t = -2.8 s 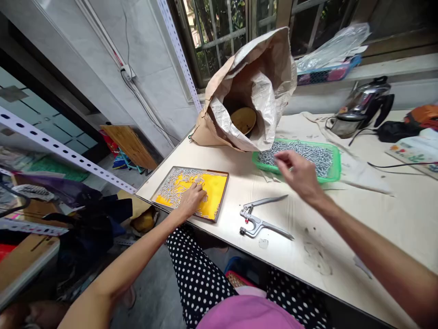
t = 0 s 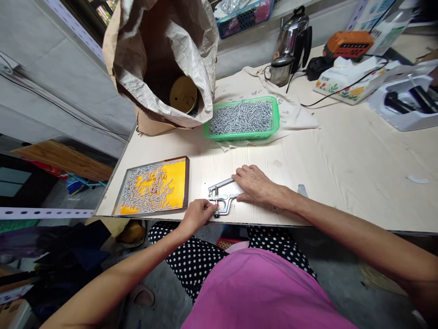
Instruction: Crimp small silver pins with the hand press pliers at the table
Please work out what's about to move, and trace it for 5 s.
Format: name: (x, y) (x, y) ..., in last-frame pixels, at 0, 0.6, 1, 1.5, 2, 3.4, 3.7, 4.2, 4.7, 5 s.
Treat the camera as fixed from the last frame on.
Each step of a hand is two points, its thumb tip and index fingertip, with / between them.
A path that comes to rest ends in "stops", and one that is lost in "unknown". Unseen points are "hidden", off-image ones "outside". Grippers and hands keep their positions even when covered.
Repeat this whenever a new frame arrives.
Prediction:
silver hand press pliers: (224, 196) (236, 187) (241, 190) (238, 187) (221, 195) (221, 194) (223, 194) (225, 192) stops
small silver pin: hidden hidden hidden hidden hidden hidden (210, 196) (216, 203) stops
left hand: (218, 206)/(214, 213) (237, 199)/(236, 174) (244, 194)/(241, 188) (245, 198)/(243, 181) (262, 222)/(258, 199) (169, 183)/(172, 185) (208, 198)/(207, 196) (221, 198)/(217, 203) stops
right hand: (237, 197)/(237, 183) (249, 200)/(243, 178) (247, 192)/(249, 189) (245, 190)/(244, 178) (234, 171)/(230, 167) (237, 197)/(236, 200) (240, 197)/(240, 200) stops

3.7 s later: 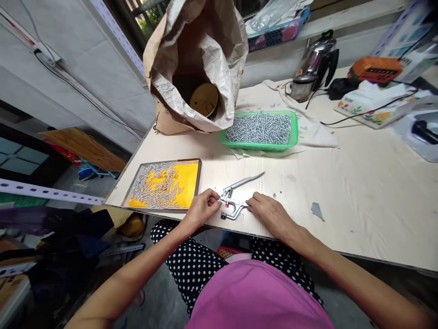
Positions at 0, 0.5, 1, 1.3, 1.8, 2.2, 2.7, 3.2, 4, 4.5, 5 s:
silver hand press pliers: (234, 200) (235, 199) (235, 198) (235, 198) (235, 198) (237, 198) (237, 200) (251, 200) (254, 204) (236, 204) (234, 202)
small silver pin: (220, 200) (226, 208) (227, 205) (226, 207) (226, 208) (226, 209) (225, 210) hidden hidden hidden hidden
left hand: (219, 202)/(218, 200) (231, 204)/(226, 208) (230, 203)/(224, 207) (229, 205)/(224, 209) (228, 207)/(224, 210) (232, 208)/(224, 213) (229, 208)/(224, 214) (253, 211)/(256, 192) (254, 207)/(253, 202) (271, 239)/(268, 214) (274, 244)/(265, 216)
right hand: (250, 206)/(250, 209) (251, 204)/(250, 208) (251, 204)/(250, 208) (253, 204)/(250, 208) (253, 205)/(250, 207) (251, 211)/(249, 183) (252, 208)/(252, 187) (254, 210)/(255, 194) (261, 206)/(263, 205) (260, 187)/(260, 186) (227, 215)/(228, 214)

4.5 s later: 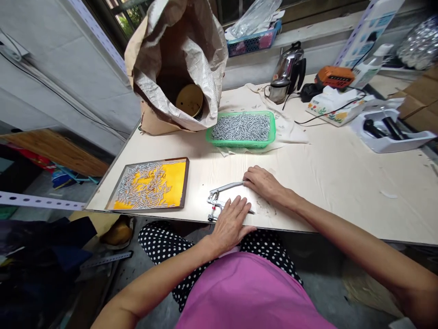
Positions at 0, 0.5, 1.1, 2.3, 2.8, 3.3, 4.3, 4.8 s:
silver hand press pliers: (222, 198) (221, 197) (230, 193) (224, 197) (224, 196) (225, 196) (239, 195) (238, 194)
left hand: (254, 228)/(252, 205) (258, 232)/(250, 208) (227, 202)/(227, 191) (216, 199)/(214, 202) (219, 204)/(212, 209) (220, 206)/(211, 211) (240, 206)/(243, 184) (241, 196)/(235, 195)
right hand: (244, 182)/(245, 181) (214, 209)/(215, 209) (210, 149)/(210, 150) (238, 202)/(237, 202) (238, 203)/(238, 202) (239, 207)/(235, 175) (247, 207)/(242, 183) (246, 195)/(245, 197)

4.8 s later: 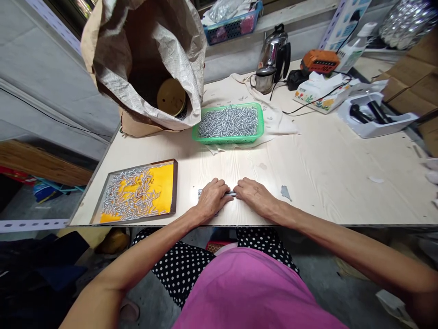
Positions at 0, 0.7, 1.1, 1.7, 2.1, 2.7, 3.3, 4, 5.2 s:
silver hand press pliers: (230, 194) (211, 197) (211, 196) (211, 199) (216, 198) (214, 199) (215, 202) (219, 202) (226, 193)
left hand: (233, 195)/(227, 194) (253, 224)/(248, 201) (197, 223)/(202, 219) (155, 194)/(159, 197) (203, 201)/(202, 205) (206, 208)/(205, 212) (210, 213)/(205, 220) (217, 208)/(214, 202) (235, 203)/(236, 189)
right hand: (238, 194)/(238, 196) (224, 176)/(224, 176) (200, 212)/(203, 212) (214, 153)/(213, 154) (230, 203)/(229, 204) (231, 202)/(229, 204) (231, 208)/(224, 177) (232, 205)/(225, 185) (238, 192)/(237, 183)

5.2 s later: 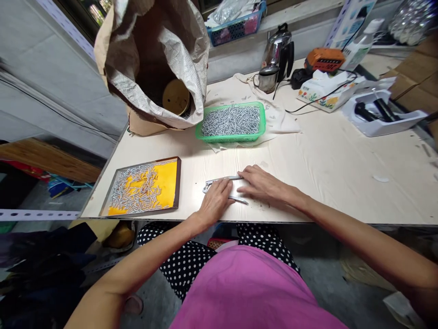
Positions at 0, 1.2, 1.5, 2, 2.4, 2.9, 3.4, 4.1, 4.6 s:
silver hand press pliers: (227, 189) (216, 196) (214, 194) (217, 193) (216, 192) (214, 192) (214, 195) stops
left hand: (236, 199)/(237, 185) (156, 189)/(156, 193) (155, 188)/(158, 190) (208, 200)/(208, 202) (207, 200)/(205, 205) (208, 203)/(206, 207) (208, 206)/(206, 209) (209, 207)/(207, 211) (209, 203)/(207, 205)
right hand: (239, 188)/(238, 180) (225, 129)/(225, 129) (223, 190)/(224, 189) (232, 201)/(231, 201) (232, 200)/(231, 200) (231, 195)/(232, 198) (231, 194)/(230, 197) (230, 203)/(220, 174) (228, 197)/(227, 185)

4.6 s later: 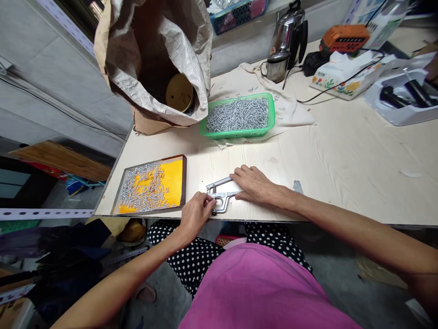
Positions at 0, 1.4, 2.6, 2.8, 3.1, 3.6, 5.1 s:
silver hand press pliers: (222, 194) (228, 185) (219, 196) stops
left hand: (216, 201)/(214, 203) (240, 196)/(241, 182) (185, 204)/(188, 203) (165, 192)/(165, 193) (162, 191)/(166, 193) (165, 189)/(168, 193) (214, 200)/(209, 206)
right hand: (236, 195)/(234, 183) (242, 189)/(239, 175) (202, 169)/(202, 171) (219, 123)/(217, 122) (226, 157)/(222, 156) (236, 202)/(232, 200) (242, 197)/(240, 199)

